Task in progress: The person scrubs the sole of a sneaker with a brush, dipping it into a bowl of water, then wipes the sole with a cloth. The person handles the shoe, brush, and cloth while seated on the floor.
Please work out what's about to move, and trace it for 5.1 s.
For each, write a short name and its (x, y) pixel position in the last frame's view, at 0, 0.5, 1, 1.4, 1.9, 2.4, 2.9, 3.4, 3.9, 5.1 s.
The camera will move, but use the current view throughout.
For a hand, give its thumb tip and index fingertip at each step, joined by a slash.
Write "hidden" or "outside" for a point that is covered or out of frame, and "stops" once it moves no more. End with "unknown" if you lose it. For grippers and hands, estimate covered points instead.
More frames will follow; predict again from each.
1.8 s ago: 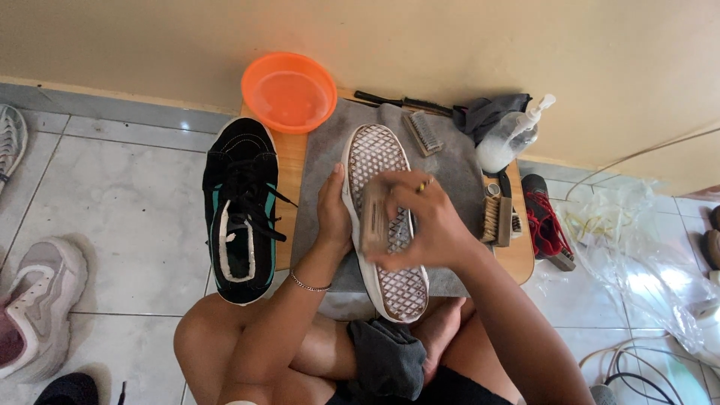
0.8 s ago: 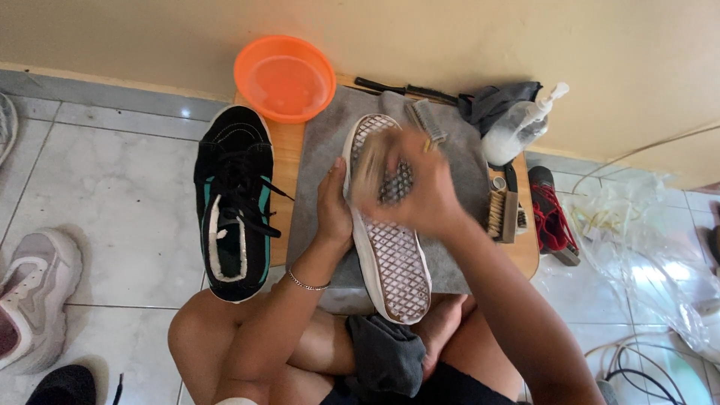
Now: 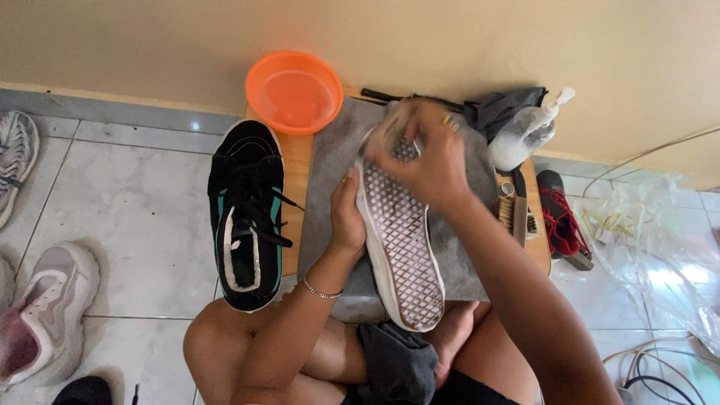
wooden block scrub brush with dark bristles: (389, 129) (405, 266) (382, 139) (373, 154) (394, 270) (395, 246) (397, 268) (377, 168) (383, 137) (412, 324)
left hand: (351, 173)/(373, 176) (352, 174)/(368, 175) (348, 174)/(369, 172) (346, 173)/(371, 173) (342, 170)/(363, 174) (340, 168)/(361, 171) (341, 168)/(363, 173) (349, 169)/(371, 171) (348, 170)/(367, 176) (337, 167)/(359, 176)
right hand: (373, 152)/(410, 140) (400, 306)/(428, 265) (365, 170)/(408, 140) (363, 188)/(403, 151) (383, 320)/(420, 271) (387, 296)/(420, 252) (395, 316)/(419, 264) (375, 209)/(403, 173) (370, 170)/(406, 146) (410, 375)/(434, 327)

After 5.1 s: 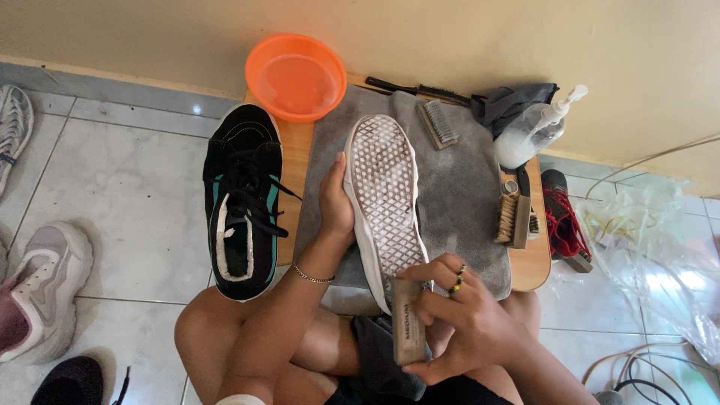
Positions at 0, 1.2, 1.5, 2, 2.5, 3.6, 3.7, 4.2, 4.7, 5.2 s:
wooden block scrub brush with dark bristles: (408, 321) (447, 270) (433, 250) (421, 166) (464, 241) (452, 172) stops
pink and dark gray cloth: (512, 106) (512, 106) (512, 106) (512, 106) (512, 106) (512, 106) (495, 96) (511, 75) (613, 127) (491, 212)
left hand: (339, 155)/(360, 166) (333, 156)/(357, 156) (336, 156)/(353, 164) (332, 153)/(354, 163) (332, 153)/(355, 161) (334, 152)/(353, 162) (334, 153)/(359, 155) (333, 156)/(357, 153) (333, 154)/(356, 152) (332, 155)/(349, 159)
right hand: (404, 371)/(430, 324) (434, 310)/(473, 277) (425, 291)/(461, 256) (405, 196)/(453, 176) (456, 287)/(497, 252) (498, 82)/(502, 82) (504, 68)/(519, 63) (501, 90)/(519, 77) (562, 98)/(571, 93) (429, 238)/(447, 219)

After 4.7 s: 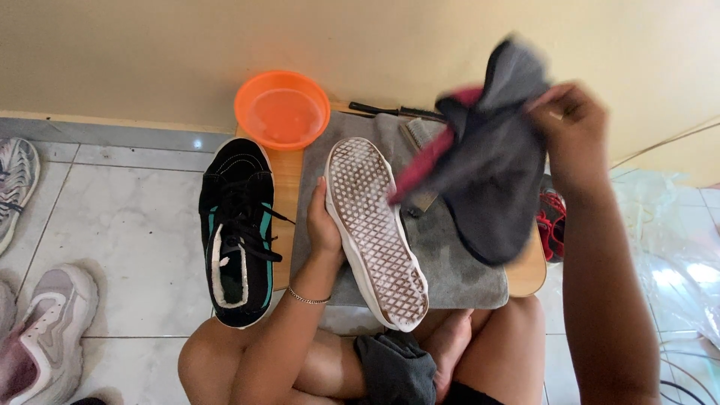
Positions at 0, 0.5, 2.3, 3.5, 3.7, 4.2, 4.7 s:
sneaker with brown waffle sole: (375, 233) (375, 236) (378, 235) (371, 221) (367, 210) (369, 235) (372, 237)
pink and dark gray cloth: (486, 158) (463, 226) (433, 375) (376, 272) (370, 266) (360, 255) (363, 255)
right hand: (528, 113)/(536, 108) (419, 254)/(436, 234) (496, 372)/(475, 370) (390, 249)/(377, 229) (380, 219)/(373, 210) (345, 181)/(342, 140) (343, 189)/(353, 157)

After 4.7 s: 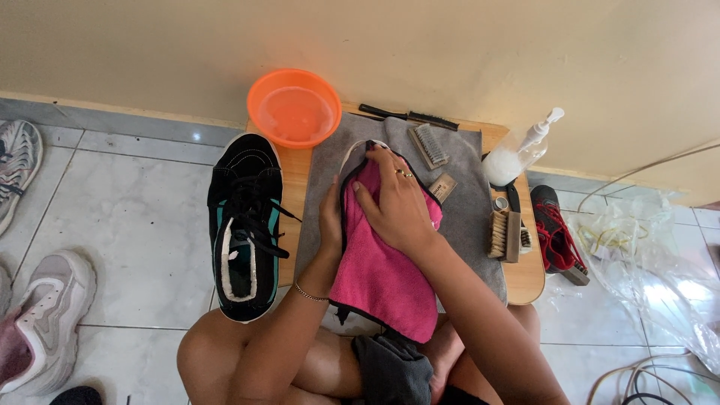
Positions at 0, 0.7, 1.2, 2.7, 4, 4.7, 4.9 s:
sneaker with brown waffle sole: (377, 236) (381, 233) (380, 235) (384, 236) (390, 240) (386, 223) (374, 217)
pink and dark gray cloth: (384, 250) (384, 249) (384, 250) (392, 288) (426, 183) (429, 306) (449, 297)
left hand: (336, 180)/(346, 169) (336, 187)/(353, 181) (341, 180)/(360, 179) (341, 182)/(363, 185) (345, 184)/(369, 179) (321, 190)/(339, 180) (297, 194)/(324, 178)
right hand: (355, 187)/(366, 156) (323, 179)/(351, 142) (358, 138)/(364, 139) (383, 308)/(379, 287) (426, 173)/(434, 140) (436, 314)/(418, 295) (472, 300)/(465, 268)

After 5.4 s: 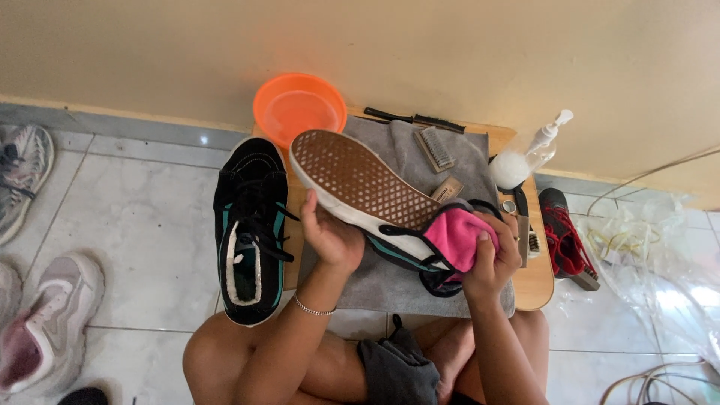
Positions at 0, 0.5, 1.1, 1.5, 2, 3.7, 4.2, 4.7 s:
sneaker with brown waffle sole: (380, 202) (378, 205) (369, 211) (356, 211) (360, 211) (389, 238) (385, 247) (379, 238)
pink and dark gray cloth: (459, 239) (481, 221) (470, 207) (448, 232) (482, 232) (430, 273) (376, 176) (439, 275)
left hand: (306, 187)/(323, 168) (347, 226)/(348, 176) (387, 272)/(368, 200) (381, 247)/(353, 185) (371, 252)/(351, 178) (348, 229)/(402, 195) (350, 222)/(374, 212) (341, 201)/(398, 193)
right hand: (483, 230)/(475, 213) (504, 213)/(494, 203) (492, 202)/(479, 195) (420, 229)/(409, 209) (511, 218)/(502, 205) (457, 245)/(434, 235) (384, 199)/(376, 179) (477, 272)/(466, 272)

